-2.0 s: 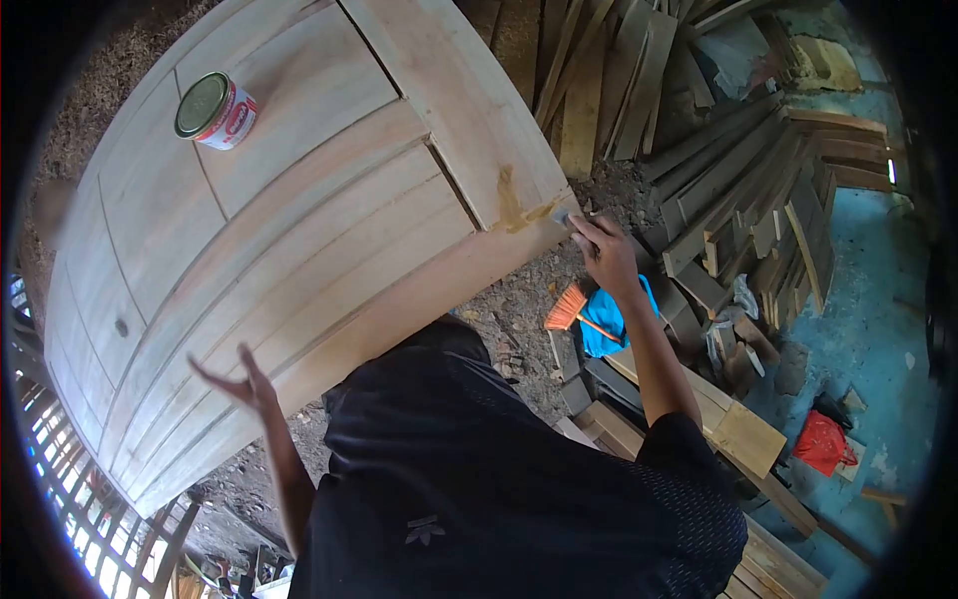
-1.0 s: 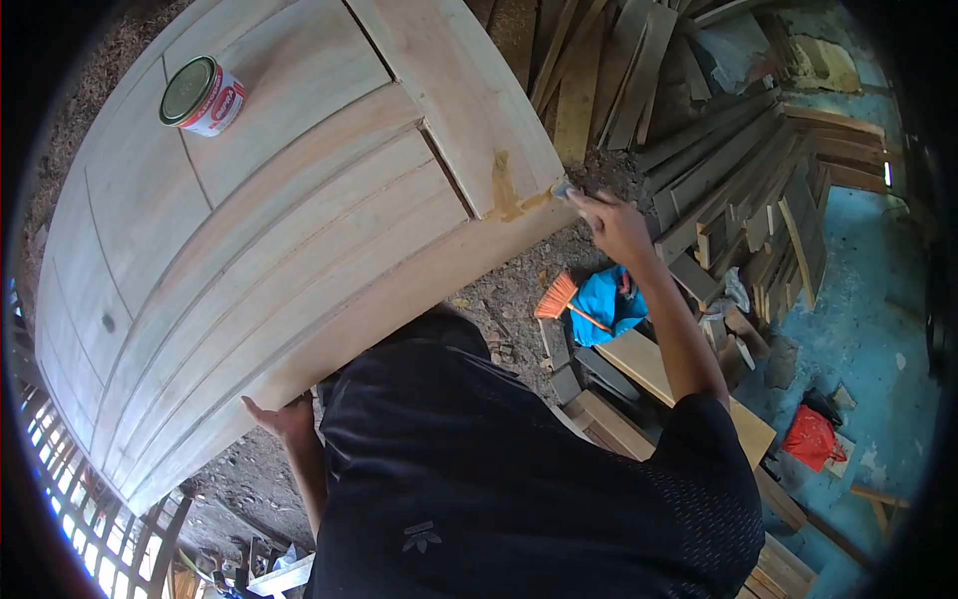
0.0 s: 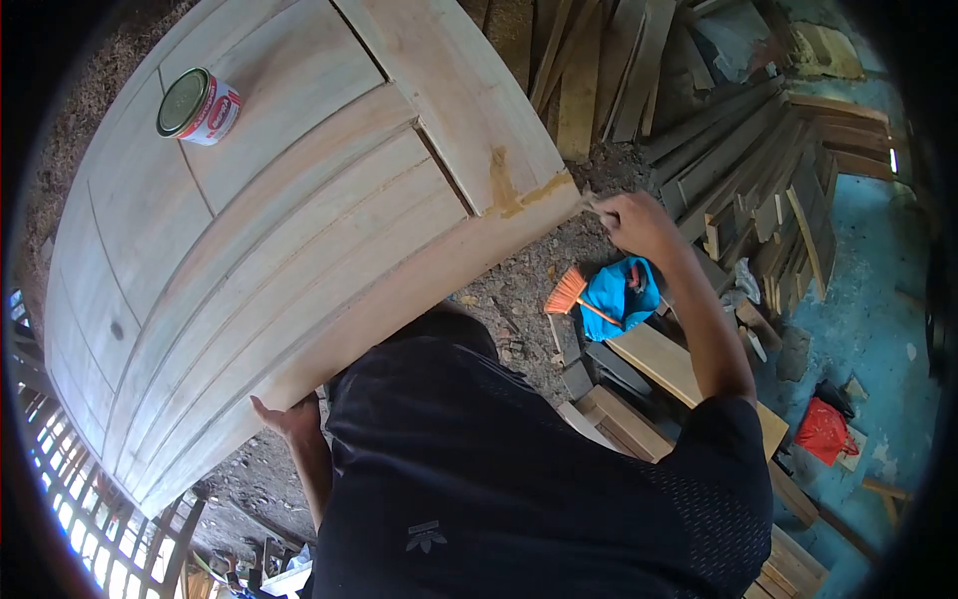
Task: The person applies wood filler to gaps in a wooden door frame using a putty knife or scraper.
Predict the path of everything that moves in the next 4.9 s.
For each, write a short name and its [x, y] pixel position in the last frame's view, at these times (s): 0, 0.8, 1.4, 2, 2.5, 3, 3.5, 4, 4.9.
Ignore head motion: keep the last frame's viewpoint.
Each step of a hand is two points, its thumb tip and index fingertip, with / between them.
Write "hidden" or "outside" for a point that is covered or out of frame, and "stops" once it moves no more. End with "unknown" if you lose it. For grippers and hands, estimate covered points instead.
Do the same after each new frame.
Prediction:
putty knife: [597, 208] [591, 210] [575, 184] [583, 188] [563, 209] [591, 186] [568, 205] [585, 183] [564, 225]
right hand: [603, 211]/[589, 200] [592, 211]/[581, 199] [596, 200]/[576, 186] [592, 205]/[574, 190] [576, 206]/[566, 195] [602, 195]/[585, 187] [580, 204]/[570, 197] [595, 201]/[592, 197] [570, 213]/[560, 204]

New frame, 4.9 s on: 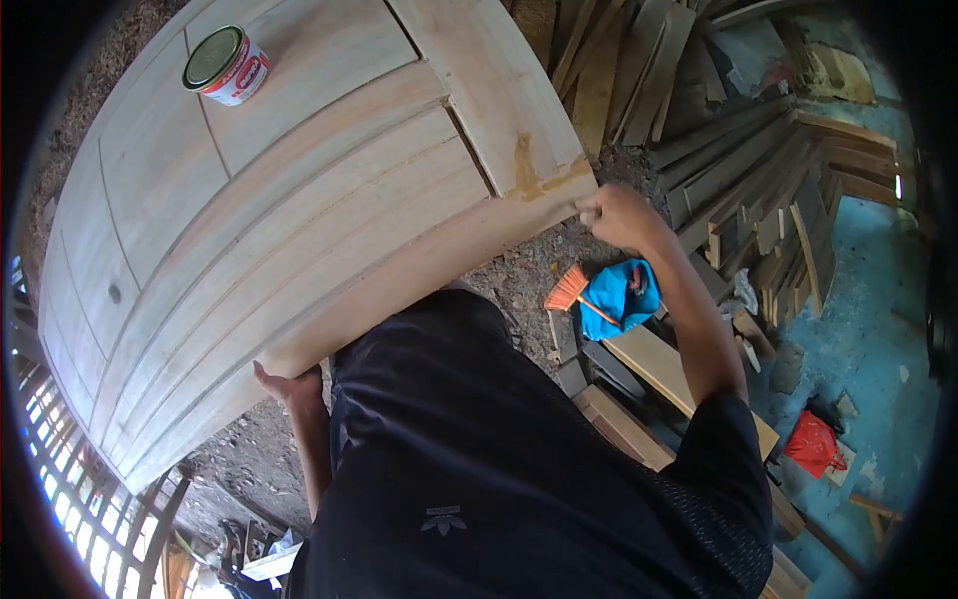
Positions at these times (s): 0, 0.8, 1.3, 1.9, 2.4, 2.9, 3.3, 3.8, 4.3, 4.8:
putty knife: [584, 213] [529, 228] [543, 230] [544, 150] [523, 182] [562, 223] [520, 202] [504, 161] [203, 44] [222, 50]
round metal can lid: [213, 57] [213, 57] [213, 57] [213, 57] [213, 57] [213, 57] [213, 57] [220, 50] [147, 176] [182, 278]
left hand: [250, 363]/[272, 340] [247, 363]/[283, 347] [246, 364]/[284, 351] [249, 361]/[283, 353] [250, 361]/[282, 350] [236, 377]/[258, 358] [208, 142]/[148, 143] [238, 64]/[215, 29] [143, 159]/[142, 163] [182, 289]/[178, 261]
right hand: [590, 201]/[580, 193] [540, 233]/[537, 232] [546, 227]/[539, 211] [549, 165]/[537, 153] [532, 175]/[534, 172] [559, 234]/[548, 227] [534, 201]/[508, 189] [506, 162]/[487, 150] [209, 30]/[203, 30] [224, 32]/[229, 32]

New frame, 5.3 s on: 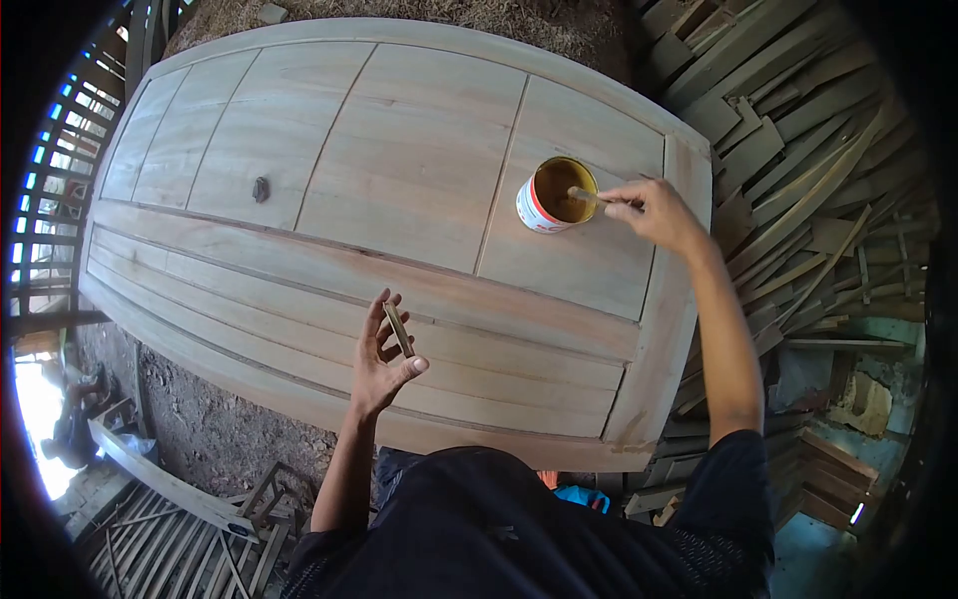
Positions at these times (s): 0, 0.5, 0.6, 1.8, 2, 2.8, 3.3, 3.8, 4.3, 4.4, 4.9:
putty knife: [596, 199] [593, 205] [600, 208] [646, 444] [647, 432] [646, 455] [659, 423] [620, 477] [641, 468] [655, 437] [635, 459]
round metal can lid: [398, 329] [428, 328] [455, 307] [553, 176] stops
left hand: [426, 367]/[384, 291] [463, 363]/[414, 281] [491, 342]/[444, 255] [465, 374]/[434, 330] [381, 413]/[328, 395] [347, 411]/[372, 399] stops
right hand: [613, 212]/[606, 201] [610, 221]/[604, 209] [602, 223]/[602, 209] [649, 450]/[654, 436] [649, 444]/[650, 430] [645, 463]/[644, 449] [660, 431]/[659, 421] [627, 479]/[624, 470] [648, 466]/[646, 452] [655, 445]/[655, 431] [636, 463]/[633, 458]

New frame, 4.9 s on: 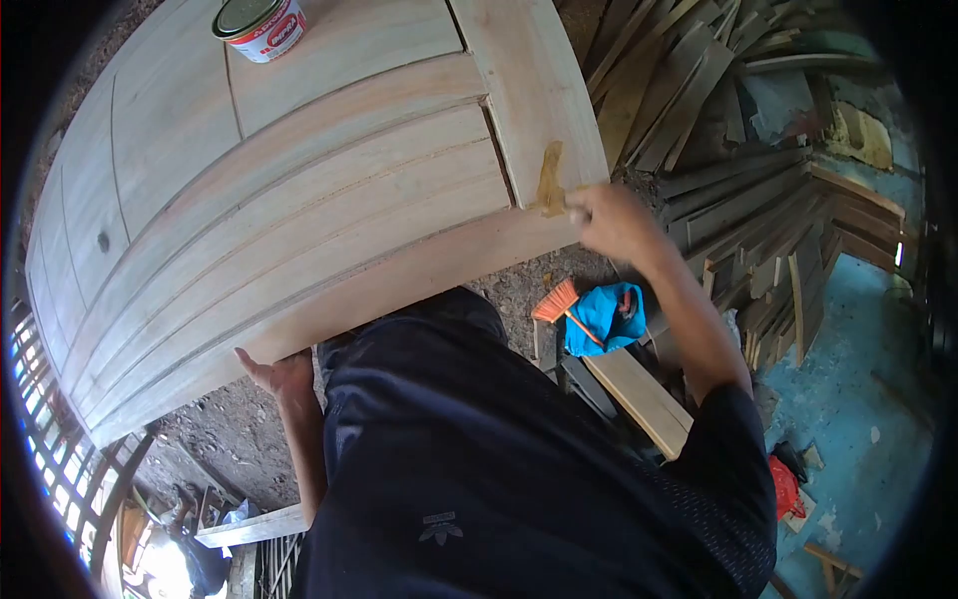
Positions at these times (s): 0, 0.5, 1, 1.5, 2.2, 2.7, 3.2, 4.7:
putty knife: [575, 211] [573, 174] [612, 211] [622, 231] [620, 218] [622, 229] [633, 210] [637, 221]
right hand: [579, 216]/[573, 212] [570, 193]/[566, 186] [608, 226]/[600, 209] [623, 229]/[616, 211] [624, 222]/[618, 203] [622, 236]/[612, 220] [646, 222]/[627, 196] [640, 234]/[626, 217]

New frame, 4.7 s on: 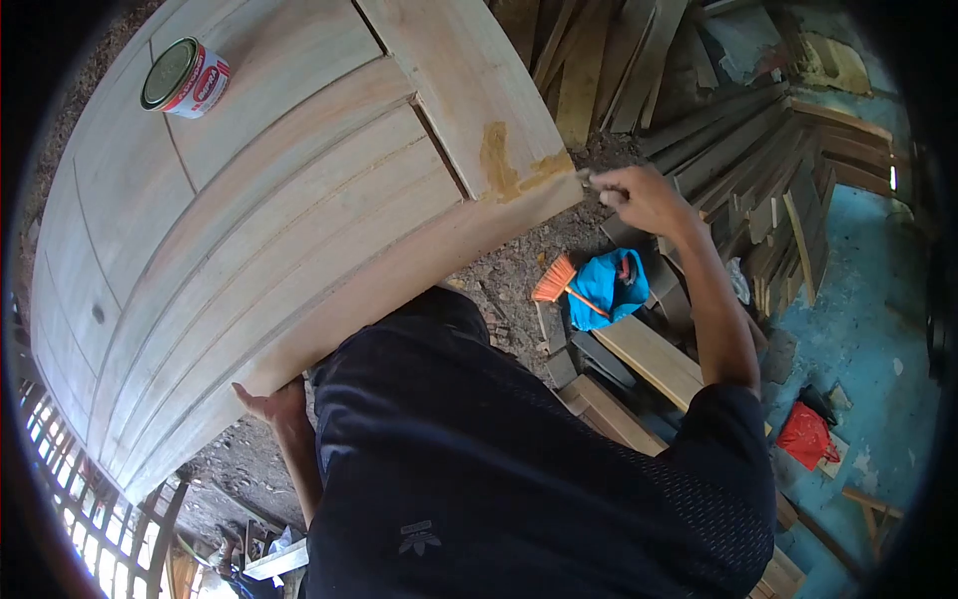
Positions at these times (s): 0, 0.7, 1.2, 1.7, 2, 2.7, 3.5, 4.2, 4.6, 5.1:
putty knife: [600, 187] [576, 174] [578, 208] [575, 197] [573, 210] [569, 183] [525, 211] [519, 218] [522, 252] [506, 224]
right hand: [606, 201]/[588, 185] [590, 179]/[578, 170] [583, 215]/[574, 200] [576, 211]/[566, 189] [582, 224]/[569, 207] [567, 203]/[563, 191] [534, 224]/[525, 210] [528, 227]/[523, 215] [525, 242]/[514, 225] [514, 240]/[507, 215]

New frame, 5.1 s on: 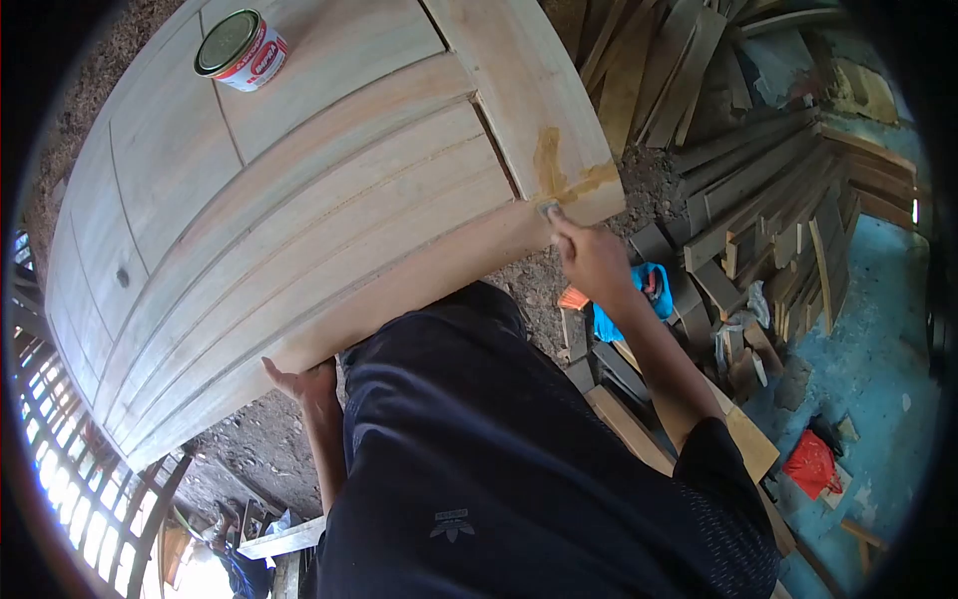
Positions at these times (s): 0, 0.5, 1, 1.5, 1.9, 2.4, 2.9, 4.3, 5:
putty knife: [557, 226] [541, 259] [568, 205] [546, 266] [508, 235] [593, 219] [585, 187] [581, 203] [566, 235]
right hand: [563, 242]/[558, 217] [547, 254]/[545, 230] [562, 236]/[556, 228] [545, 268]/[534, 243] [518, 227]/[487, 221] [601, 231]/[592, 202] [589, 223]/[581, 208] [604, 219]/[593, 209] [570, 242]/[568, 232]

